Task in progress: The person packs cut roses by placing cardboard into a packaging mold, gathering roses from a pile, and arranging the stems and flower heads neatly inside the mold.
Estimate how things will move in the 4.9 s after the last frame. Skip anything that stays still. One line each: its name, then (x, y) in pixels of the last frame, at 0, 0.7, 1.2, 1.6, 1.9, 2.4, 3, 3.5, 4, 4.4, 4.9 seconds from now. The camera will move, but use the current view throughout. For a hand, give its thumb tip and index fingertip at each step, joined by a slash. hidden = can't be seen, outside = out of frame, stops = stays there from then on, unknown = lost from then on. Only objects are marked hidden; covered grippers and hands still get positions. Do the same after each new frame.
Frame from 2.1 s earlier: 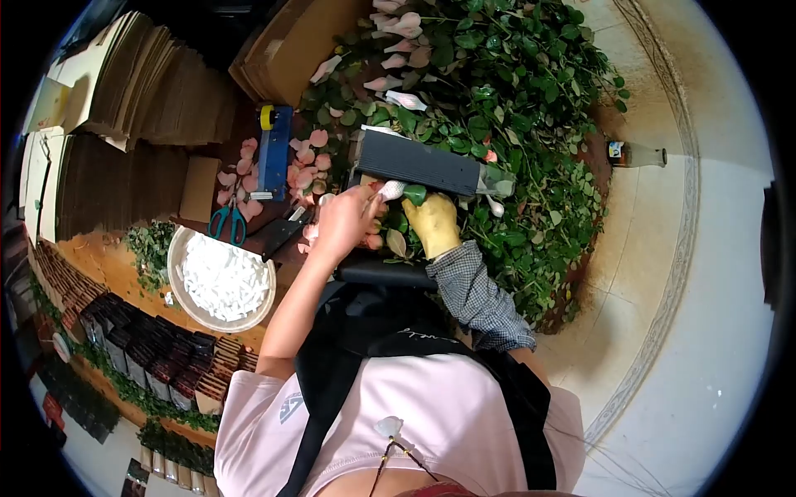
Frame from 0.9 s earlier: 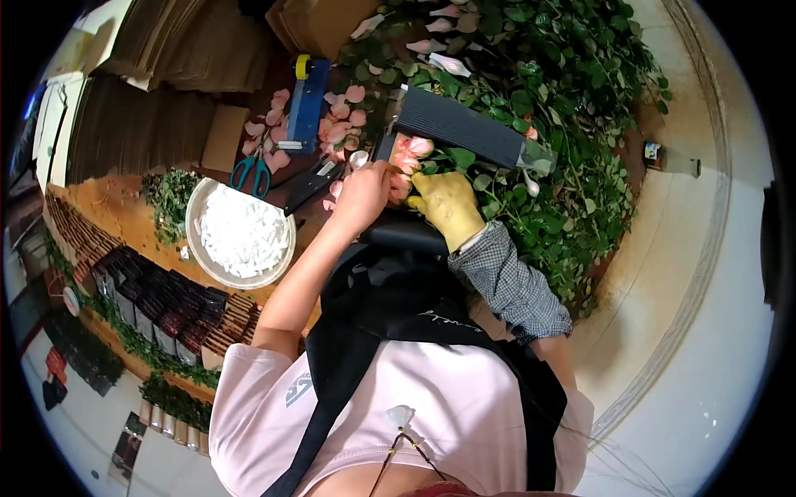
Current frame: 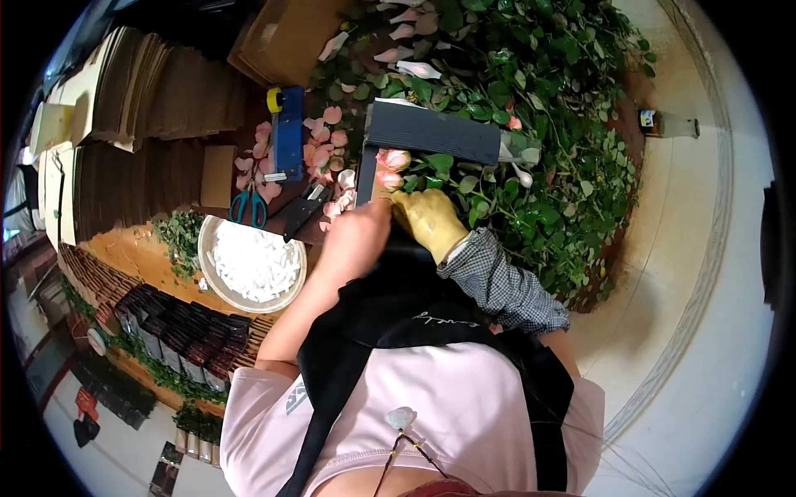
black corrugated wrapping sheet: (400, 240) hidden hidden hidden hidden (404, 241) (399, 192) (396, 197) (416, 197) stops
small brown cardboard piece: (218, 176) (218, 176) (218, 176) (218, 176) (218, 176) (218, 176) (218, 176) (218, 165) (296, 227) (398, 196) (385, 182)
left hand: (379, 214)/(376, 210) (406, 225)/(396, 218) (405, 210)/(396, 196) (409, 216)/(398, 205) (402, 199)/(394, 193) (374, 184)/(384, 171) (324, 180)/(334, 168) (232, 182)/(207, 174) (283, 229)/(295, 192) (389, 186)/(372, 190) (401, 247)/(388, 207)
right hand: (404, 211)/(403, 204) (411, 181)/(416, 171) (409, 182)/(406, 177) (415, 177)/(404, 156) (408, 174)/(401, 157) (440, 279)/(432, 263) (411, 204)/(407, 160) (406, 196)/(398, 159) (403, 186)/(399, 159) (426, 204)/(423, 184) (401, 189)/(401, 166)

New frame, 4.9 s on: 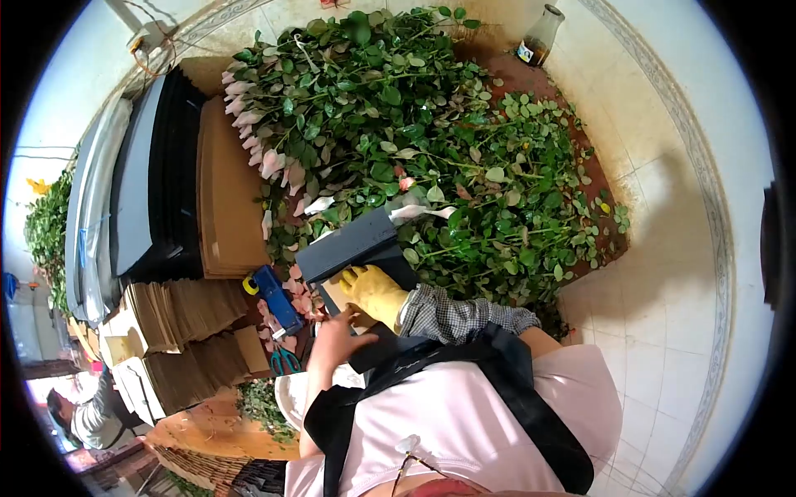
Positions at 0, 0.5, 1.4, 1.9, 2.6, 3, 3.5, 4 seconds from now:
pink rose with leafy stem: hidden (301, 203) (363, 322) (365, 320) (361, 322) hidden hidden hidden
pink rose with leafy stem: hidden hidden hidden hidden (350, 251) (358, 310) stops
white mesh bud sleeve: hidden hidden hidden hidden (349, 251) (358, 310) stops
left hand: (373, 333)/(351, 312) (380, 338)/(362, 308) (369, 322)/(366, 315) (375, 317)/(375, 294) (368, 320)/(364, 316) (363, 319)/(349, 299) (368, 315)/(364, 301) (370, 314)/(366, 294)
right hand: (357, 294)/(348, 278) (408, 167)/(412, 159) (475, 278)/(467, 272) (402, 151)/(395, 132) (494, 171)/(477, 171) (480, 272)/(479, 273) (444, 162)/(431, 132) (395, 131)/(394, 133)

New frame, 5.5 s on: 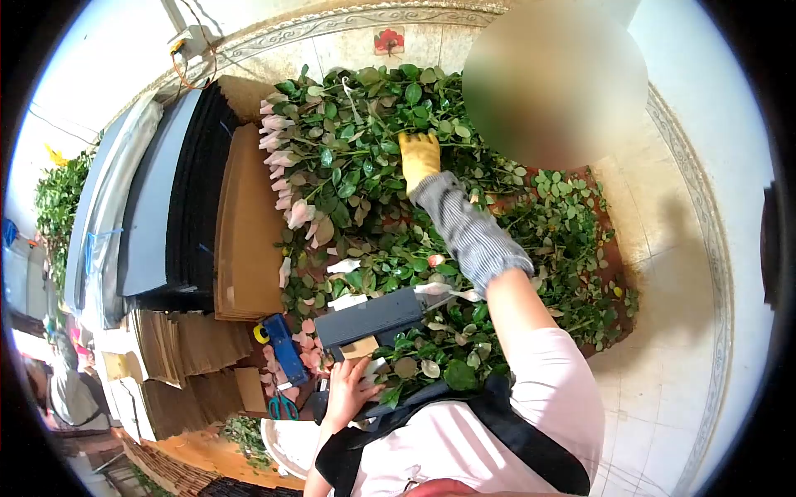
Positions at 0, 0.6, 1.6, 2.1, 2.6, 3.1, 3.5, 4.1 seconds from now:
pink rose with leafy stem: (284, 158) (380, 247) (405, 276) (393, 283) stops
pink rose with leafy stem: hidden hidden hidden (301, 214) (386, 210) (356, 351) (358, 349) (355, 356)
right hand: (408, 154)/(402, 139) (524, 232)/(516, 219) (532, 248)/(522, 231) (395, 136)/(383, 129) (543, 201)/(543, 185) (498, 318)/(498, 317) (482, 334)/(478, 324) (413, 208)/(402, 194)

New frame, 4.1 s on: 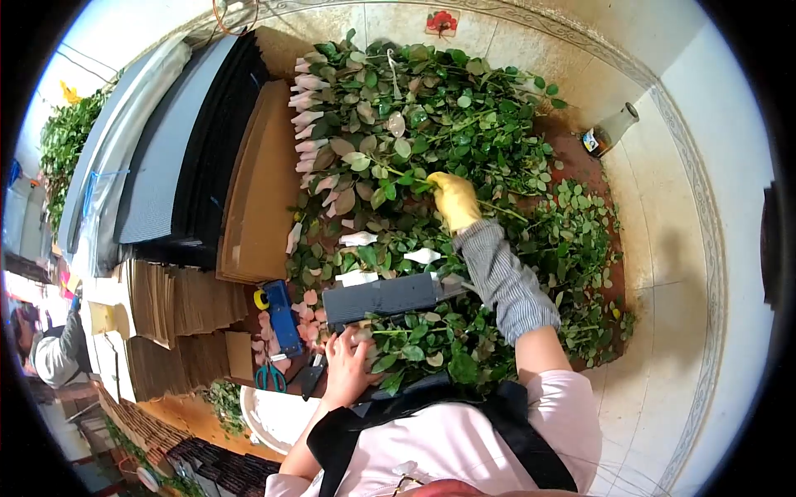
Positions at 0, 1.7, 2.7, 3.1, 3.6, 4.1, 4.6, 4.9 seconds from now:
pink rose with leafy stem: hidden hidden (356, 224) (352, 203) (334, 231) stops
pink rose with leafy stem: hidden hidden hidden hidden hidden (319, 73) (376, 66) (345, 333)
white mesh bud sleeve: hidden hidden hidden hidden hidden hidden (373, 67) (342, 335)
right hand: (441, 193)/(433, 177) (540, 232)/(542, 208) (470, 231)/(471, 233) (476, 176)/(475, 181) (433, 72)/(429, 56) (462, 83)/(465, 82) (588, 80)/(573, 67) (546, 301)/(524, 286)

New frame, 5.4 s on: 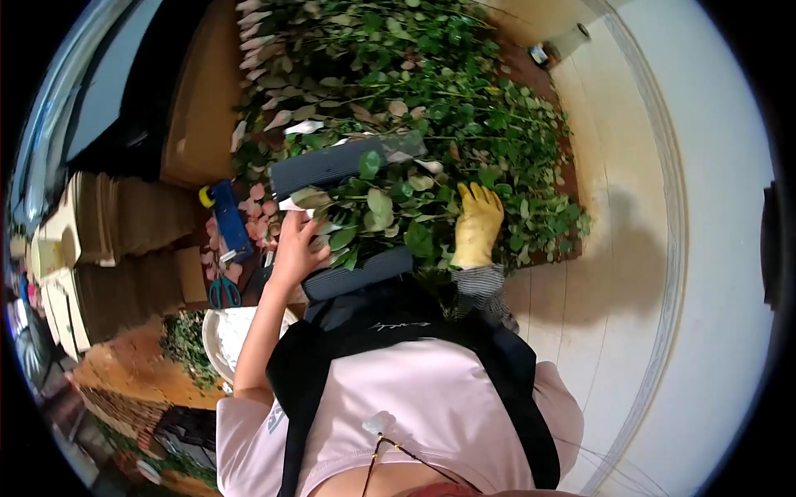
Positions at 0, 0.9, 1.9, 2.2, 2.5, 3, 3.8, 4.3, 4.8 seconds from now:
white mesh bud sleeve: hidden (314, 242) (314, 242) (254, 232) hidden hidden hidden hidden hidden
white mesh bud sleeve: (296, 203) (297, 199) (297, 199) (297, 199) (297, 199) (297, 199) (275, 214) hidden hidden
left hand: (323, 248)/(318, 221) (277, 256)/(273, 247) (287, 245)/(280, 251) (244, 249)/(249, 253) (291, 231)/(291, 241) (301, 226)/(297, 236) (271, 221)/(269, 229) (314, 210)/(299, 214) (230, 338)/(209, 349)
right hand: (465, 203)/(461, 184) (431, 201)/(429, 161) (351, 239)/(355, 233) (353, 235)/(353, 231) (332, 229)/(312, 216) (342, 225)/(347, 217) (332, 204)/(342, 198) (337, 203)/(344, 199) (338, 226)/(328, 215)

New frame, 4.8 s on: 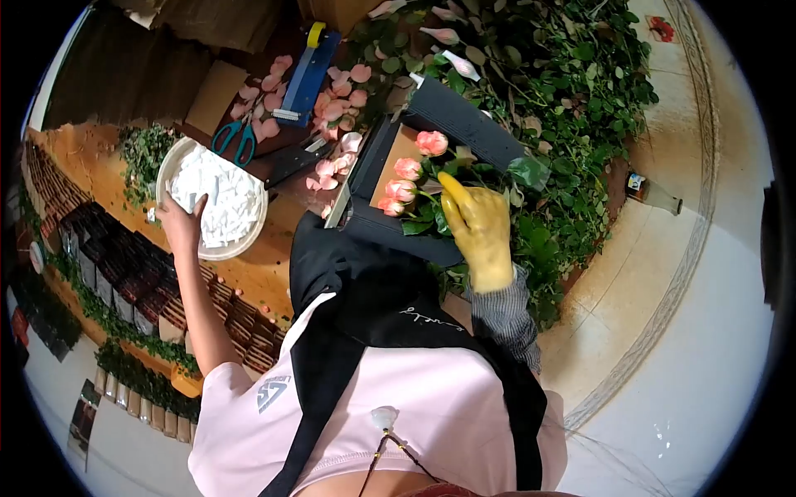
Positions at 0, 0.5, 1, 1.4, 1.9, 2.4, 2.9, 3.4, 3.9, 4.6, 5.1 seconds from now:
left hand: (206, 193)/(174, 190) (363, 185)/(363, 175) (398, 183)/(399, 174) (404, 182)/(401, 177) (387, 182)/(382, 177) (383, 164)/(384, 149) (391, 192)/(400, 177) (361, 160)/(359, 159) (381, 165)/(394, 154) (371, 169)/(371, 169) (389, 206)/(398, 188)
right hand: (441, 195)/(442, 177) (414, 206)/(420, 189) stops

